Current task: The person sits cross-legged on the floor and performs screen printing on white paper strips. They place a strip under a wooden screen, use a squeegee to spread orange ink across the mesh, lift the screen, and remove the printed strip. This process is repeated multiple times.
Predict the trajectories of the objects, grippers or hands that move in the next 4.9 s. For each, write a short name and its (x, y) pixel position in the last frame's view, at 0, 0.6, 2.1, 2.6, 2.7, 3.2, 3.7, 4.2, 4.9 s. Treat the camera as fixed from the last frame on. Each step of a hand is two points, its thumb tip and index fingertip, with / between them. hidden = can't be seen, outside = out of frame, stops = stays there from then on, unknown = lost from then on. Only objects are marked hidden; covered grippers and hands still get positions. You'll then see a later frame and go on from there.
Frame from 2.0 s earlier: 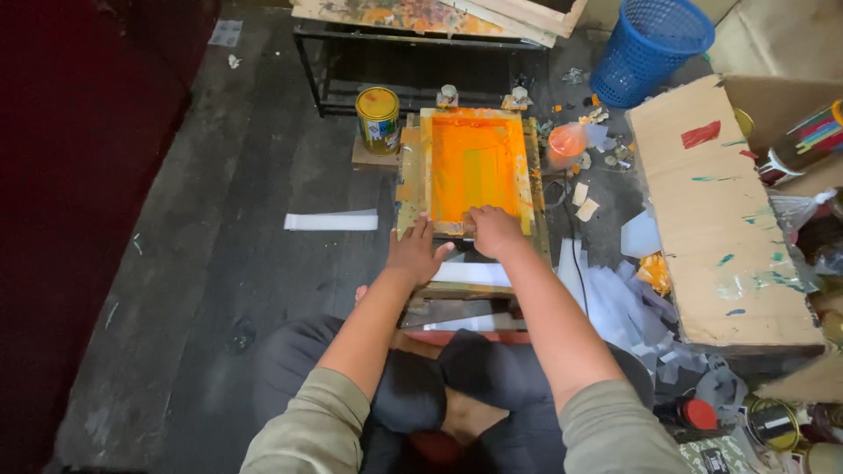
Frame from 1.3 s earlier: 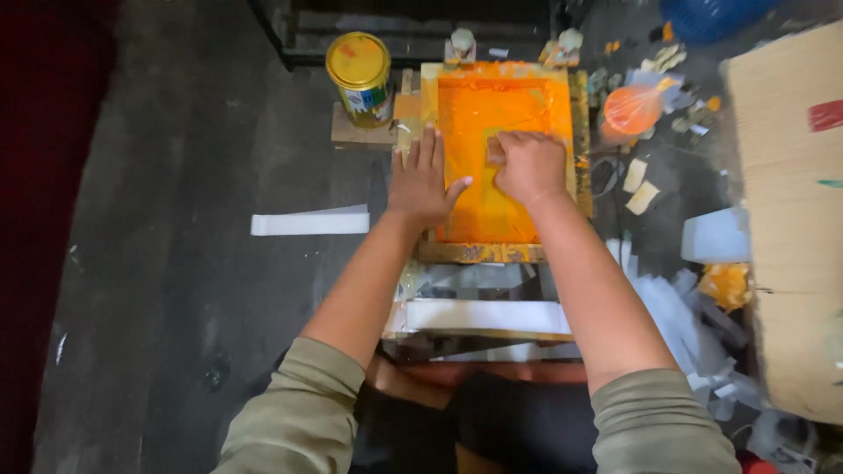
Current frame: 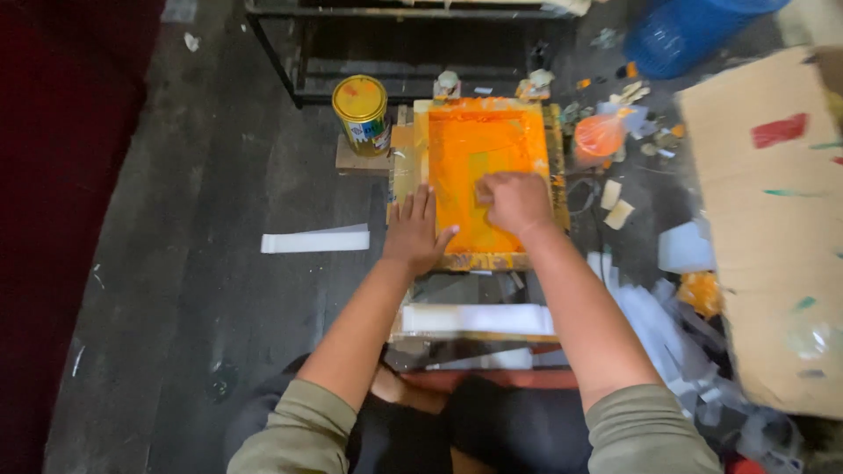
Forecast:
small wooden squeegee: (495, 192) (486, 212) (483, 216) (485, 257) (484, 256) (489, 208) (483, 200) (527, 264) (548, 251)
left hand: (458, 225)/(432, 192) (440, 240)/(431, 203) (448, 253)/(426, 214) (445, 289)/(423, 262) (448, 291)/(422, 262) (443, 246)/(426, 218) (448, 253)/(432, 224) (432, 294)/(426, 262) (433, 294)/(413, 262)
right hand: (496, 203)/(483, 181) (487, 232)/(478, 208) (485, 240)/(477, 215) (482, 281)/(475, 239) (483, 279)/(475, 238) (491, 219)/(480, 210) (489, 221)/(475, 186) (540, 277)/(520, 247) (531, 268)/(530, 234)

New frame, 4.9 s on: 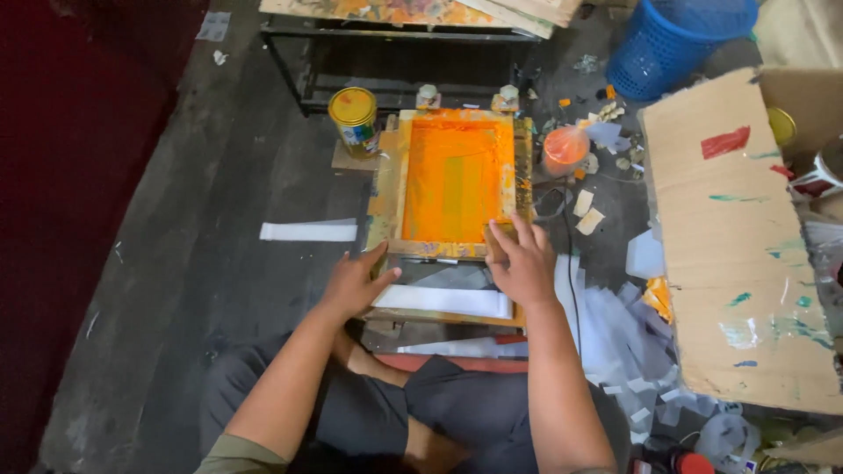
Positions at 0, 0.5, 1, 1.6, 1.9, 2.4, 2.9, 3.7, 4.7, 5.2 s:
wooden screen frame with orange ink: (456, 182) (456, 182) (456, 184) (455, 178) (454, 163) (454, 163) (456, 172) (455, 183) stops
small wooden squeegee: (503, 240) (503, 242) (501, 242) (505, 239) (514, 205) (516, 205) (510, 220) (505, 242) stops
translucent white strip: hidden hidden hidden (447, 250) (447, 250) (455, 241) (445, 270) (402, 291) (433, 305) (395, 287)
left hand: (397, 272)/(384, 245) (397, 267)/(389, 244) (397, 265)/(390, 243) (379, 258)/(375, 233) (396, 265)/(398, 251) (447, 269)/(457, 250) (398, 280)/(402, 268) (359, 275)/(360, 266) (392, 292)/(391, 278) (362, 267)/(357, 254)
right hand: (490, 257)/(489, 225) (491, 261)/(496, 225) (489, 263)/(497, 229) (492, 249)/(495, 230) (489, 227)/(504, 206) (495, 229)/(515, 197) (491, 242)/(511, 203) (450, 302)/(465, 270) (431, 291)/(424, 278) (459, 273)/(457, 262)

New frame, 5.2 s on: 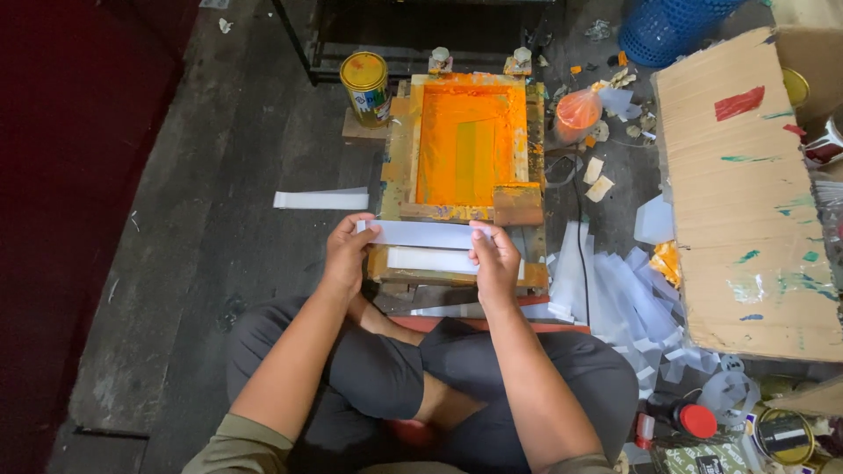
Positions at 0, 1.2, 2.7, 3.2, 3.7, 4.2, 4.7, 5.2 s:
translucent white strip: (421, 234) (380, 244) (423, 220) (424, 216) (432, 227) (438, 230) (462, 245) (453, 243)
left hand: (380, 228)/(374, 215) (422, 239)/(410, 236) (372, 220)/(374, 218) (370, 222)/(371, 218) (366, 228)/(377, 219) (406, 253)/(396, 204) (431, 279)/(420, 222) (427, 277)/(417, 253)
right hand: (476, 231)/(473, 222) (443, 253)/(438, 241) (481, 235)/(479, 226) (480, 236)/(480, 227) (486, 236)/(483, 227) (474, 247)/(474, 242) (498, 262)/(499, 255) (520, 251)/(519, 251)

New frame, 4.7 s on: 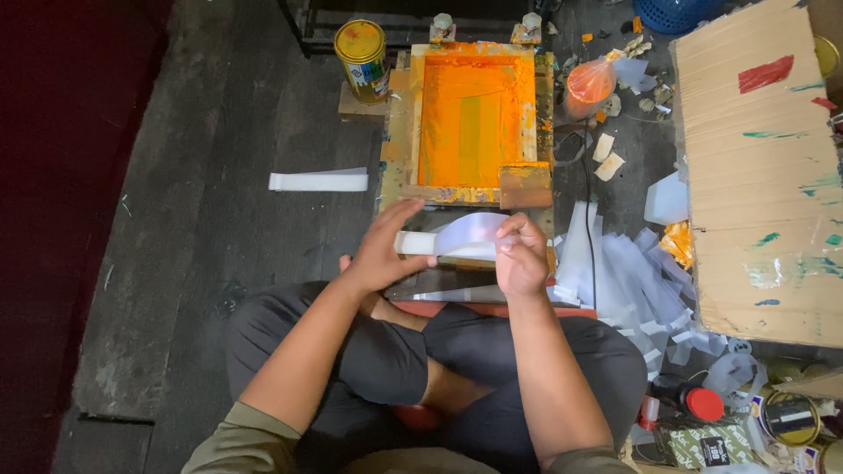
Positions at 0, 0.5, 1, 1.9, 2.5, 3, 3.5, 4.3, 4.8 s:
translucent white strip: (468, 233) (460, 232) (457, 226) (479, 252) (444, 221) (428, 219) (409, 235) (383, 251) (401, 238)
left hand: (433, 265)/(421, 206) (429, 263)/(418, 239) (412, 232)/(414, 220) (432, 249)/(431, 244) (403, 223)/(402, 220) (380, 214)/(376, 212) (406, 246)/(415, 223) (443, 260)/(421, 254) (422, 240)/(412, 239)
right hand: (503, 247)/(505, 240) (526, 236)/(525, 235) (508, 223)/(531, 196) (432, 252)/(424, 235) (484, 220)/(479, 210) (486, 230)/(485, 222) (468, 251)/(472, 238) (430, 267)/(429, 247) (463, 247)/(460, 230)

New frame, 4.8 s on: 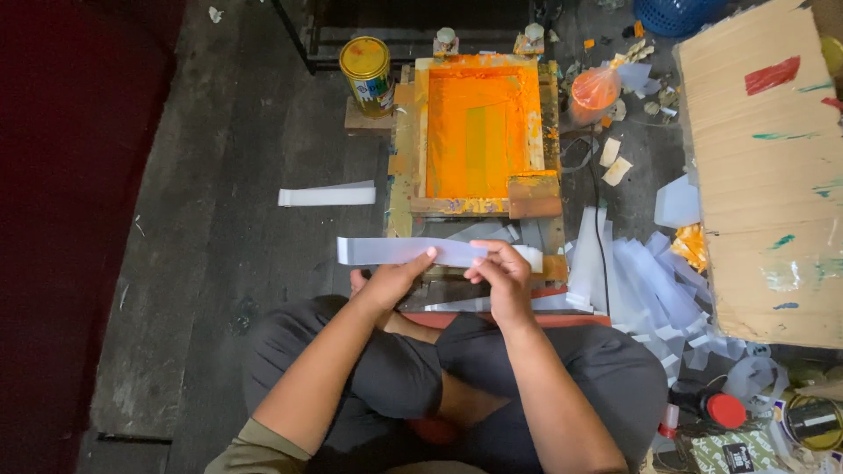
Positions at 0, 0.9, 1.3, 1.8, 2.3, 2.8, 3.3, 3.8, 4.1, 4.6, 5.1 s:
translucent white strip: (414, 252) (462, 234) (447, 225) (406, 220) (321, 180) (320, 194) (323, 197) stops
left hand: (435, 254)/(424, 251) (397, 216)/(405, 216) (389, 215)/(393, 212) (346, 203)/(345, 192) (275, 173)/(269, 167) (288, 200)/(285, 186) (299, 209)/(288, 191) (315, 216)/(313, 192) (309, 208)/(311, 196) (308, 212)/(307, 190) (309, 205)/(298, 166)
right hand: (476, 259)/(473, 242) (524, 251)/(526, 236) (511, 245)/(513, 233) (468, 247)/(469, 239) (366, 189)/(361, 183) (351, 194)/(362, 196) (356, 205)/(359, 189) (365, 205)/(357, 185) (370, 204)/(371, 194) (363, 206)/(367, 195) (327, 190)/(304, 156)

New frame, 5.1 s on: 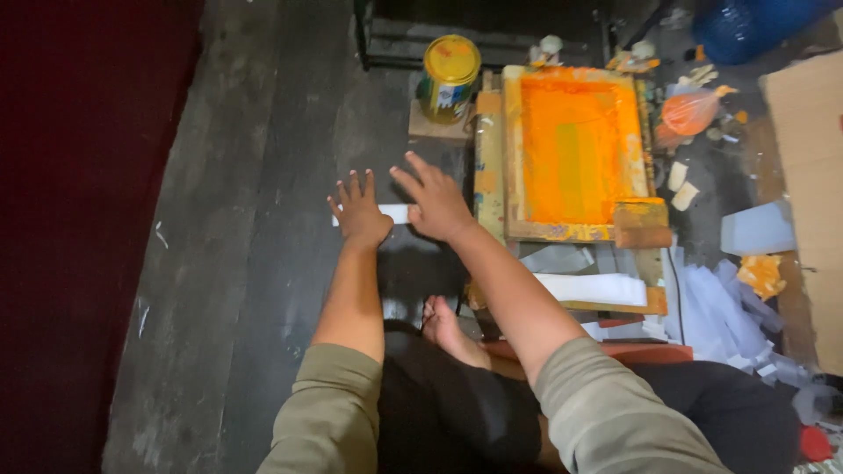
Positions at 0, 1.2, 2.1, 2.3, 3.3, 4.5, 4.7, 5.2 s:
stack of white strips: (581, 288) (577, 298) (563, 286) (564, 287) (561, 283) (570, 285) (569, 286) (583, 285)
left hand: (379, 220)/(367, 174) (541, 320)/(523, 253) (530, 310)/(527, 269) (523, 303)/(523, 273) (535, 299)/(529, 266) (535, 296)/(537, 271) (533, 299)/(535, 269) (538, 293)/(538, 265)
right hand: (415, 206)/(394, 168) (618, 315)/(643, 264) (602, 310)/(608, 262) (606, 308)/(611, 267) (608, 303)/(604, 272) (628, 302)/(620, 276) (628, 299)/(620, 279) (648, 294)/(633, 267)

